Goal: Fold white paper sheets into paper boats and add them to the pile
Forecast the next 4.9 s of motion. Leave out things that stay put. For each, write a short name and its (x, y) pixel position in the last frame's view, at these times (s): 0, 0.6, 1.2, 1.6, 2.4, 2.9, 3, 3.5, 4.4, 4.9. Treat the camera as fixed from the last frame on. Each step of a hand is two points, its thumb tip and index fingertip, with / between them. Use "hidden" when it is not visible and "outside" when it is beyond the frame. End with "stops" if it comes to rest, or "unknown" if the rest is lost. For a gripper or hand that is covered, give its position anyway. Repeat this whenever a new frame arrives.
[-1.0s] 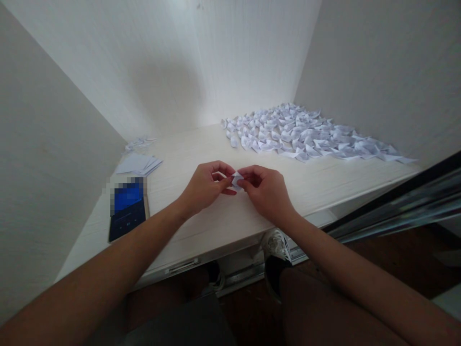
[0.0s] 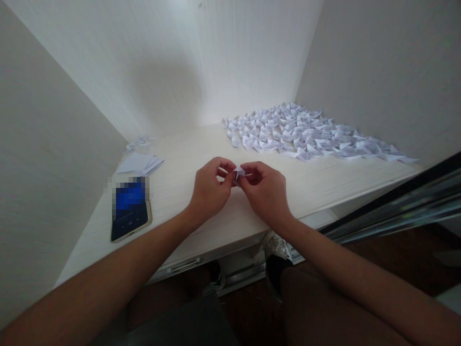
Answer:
small white paper boat: (239, 174) (231, 168) (234, 172) (232, 172) (241, 179) (239, 179) (240, 179) (241, 182) stops
left hand: (238, 172)/(235, 170) (238, 168)/(234, 160) (234, 170)/(232, 170) (229, 173)/(229, 170) (238, 179)/(241, 184) (236, 180)/(239, 186) (237, 182)/(239, 187) (240, 182)/(242, 184) (239, 183)/(239, 183) (233, 185)/(231, 187)
right hand: (239, 174)/(237, 169) (239, 171)/(230, 168) (242, 170)/(231, 167) (240, 176)/(236, 176) (243, 182)/(242, 183) (248, 181)/(244, 186) (250, 180)/(244, 185) (250, 181)/(240, 185) (245, 184)/(241, 185) (245, 187)/(246, 189)

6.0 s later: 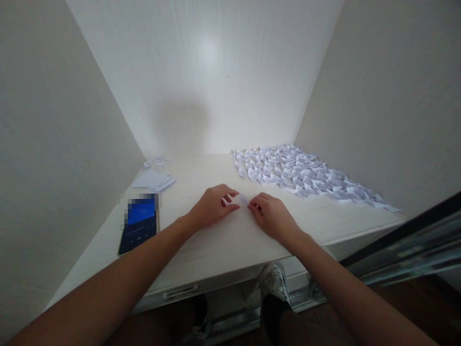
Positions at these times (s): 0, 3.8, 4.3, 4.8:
white paper sheet: hidden (155, 181) (151, 155) (229, 165)
left hand: (238, 206)/(239, 197) (151, 184)/(158, 174) (157, 150)/(155, 143) (222, 155)/(214, 145)

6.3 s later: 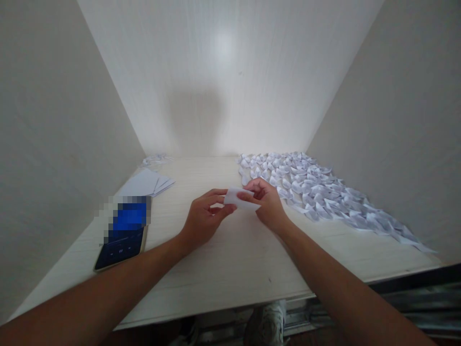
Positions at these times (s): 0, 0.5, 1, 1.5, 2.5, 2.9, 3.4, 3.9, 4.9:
white paper sheet: (241, 199) (233, 196) (232, 200) (233, 200) (233, 202) (232, 203) (232, 203) (232, 206) (237, 204)
left hand: (236, 206)/(236, 207) (234, 200)/(225, 196) (229, 194)/(228, 187) (230, 194)/(227, 189) (231, 195)/(228, 190) (231, 196)/(228, 191) (232, 197)/(228, 192) (232, 199)/(229, 194) (234, 204)/(230, 194)
right hand: (237, 193)/(247, 191) (237, 195)/(238, 194) (233, 196)/(237, 199) (234, 194)/(241, 196) (233, 196)/(237, 197) (233, 196)/(236, 198) (235, 197)/(233, 194) (234, 197)/(233, 201) (237, 196)/(239, 202)

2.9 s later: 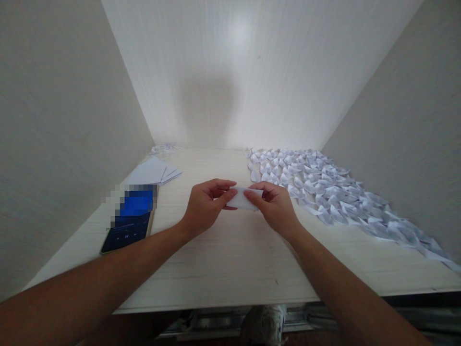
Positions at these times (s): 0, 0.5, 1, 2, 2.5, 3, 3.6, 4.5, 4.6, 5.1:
white paper sheet: (241, 198) (241, 198) (241, 201) (246, 200) (247, 203) (252, 214) (253, 212) (251, 215) (252, 214) (254, 208)
left hand: (241, 191)/(237, 185) (242, 191)/(237, 186) (242, 193)/(238, 189) (243, 199)/(238, 189) (241, 201)/(239, 190) (244, 210)/(243, 196) (245, 207)/(243, 194) (241, 199)/(236, 207) (242, 201)/(238, 208) (246, 210)/(241, 217)
right hand: (243, 191)/(245, 193) (245, 192)/(242, 189) (243, 192)/(242, 196) (247, 191)/(248, 198) (244, 193)/(247, 198) (241, 200)/(247, 207) (242, 196)/(246, 203) (240, 197)/(244, 201) (240, 197)/(245, 201) (244, 192)/(248, 196)

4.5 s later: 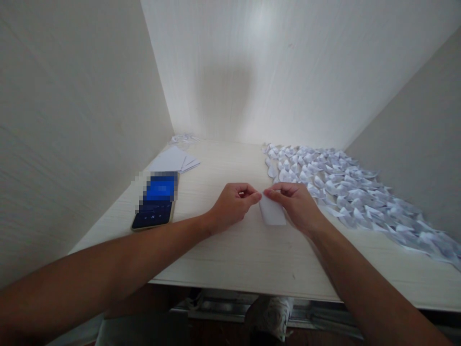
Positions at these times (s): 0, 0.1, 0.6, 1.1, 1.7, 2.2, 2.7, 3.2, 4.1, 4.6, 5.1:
white paper sheet: (272, 210) (273, 209) (275, 203) (281, 191) (278, 218) (271, 212) (272, 203) (275, 198) (273, 204) (272, 210) (275, 196)
left hand: (262, 193)/(258, 200) (263, 195)/(258, 201) (266, 205)/(261, 210) (273, 209)/(261, 216) (271, 198)/(253, 217) (266, 196)/(261, 213) (271, 203)/(260, 221) (272, 206)/(264, 222) (268, 198)/(255, 215) (264, 192)/(252, 210) (261, 201)/(264, 174)
right hand: (263, 190)/(265, 195) (263, 191)/(265, 195) (266, 186)/(269, 190) (280, 173)/(285, 181) (265, 198)/(269, 202) (266, 193)/(269, 198) (271, 184)/(274, 191) (275, 181)/(279, 188) (272, 185)/(277, 193) (270, 188)/(273, 195) (277, 180)/(281, 187)

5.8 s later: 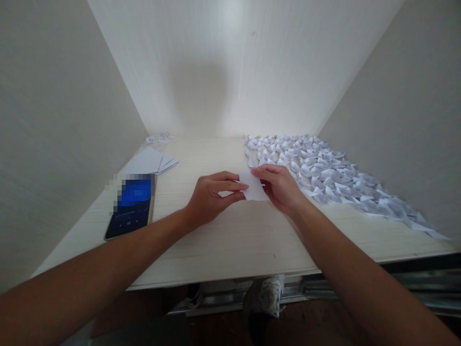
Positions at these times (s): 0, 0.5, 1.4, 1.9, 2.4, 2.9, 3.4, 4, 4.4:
white paper sheet: (252, 185) (250, 180) (241, 167) (242, 173) (241, 174) (241, 175) (242, 177) (241, 178) (241, 185)
left hand: (246, 193)/(249, 187) (246, 190)/(247, 184) (238, 175)/(236, 175) (241, 177)/(237, 167) (242, 176)/(235, 168) (242, 173)/(236, 168) (244, 175)/(238, 169) (244, 175)/(238, 171) (243, 181)/(239, 177)
right hand: (250, 170)/(254, 175) (251, 167)/(254, 173) (247, 171)/(246, 176) (245, 171)/(245, 175) (243, 172)/(250, 176) (244, 171)/(253, 166) (242, 175)/(246, 170) (243, 175)/(244, 170) (240, 181)/(240, 182)

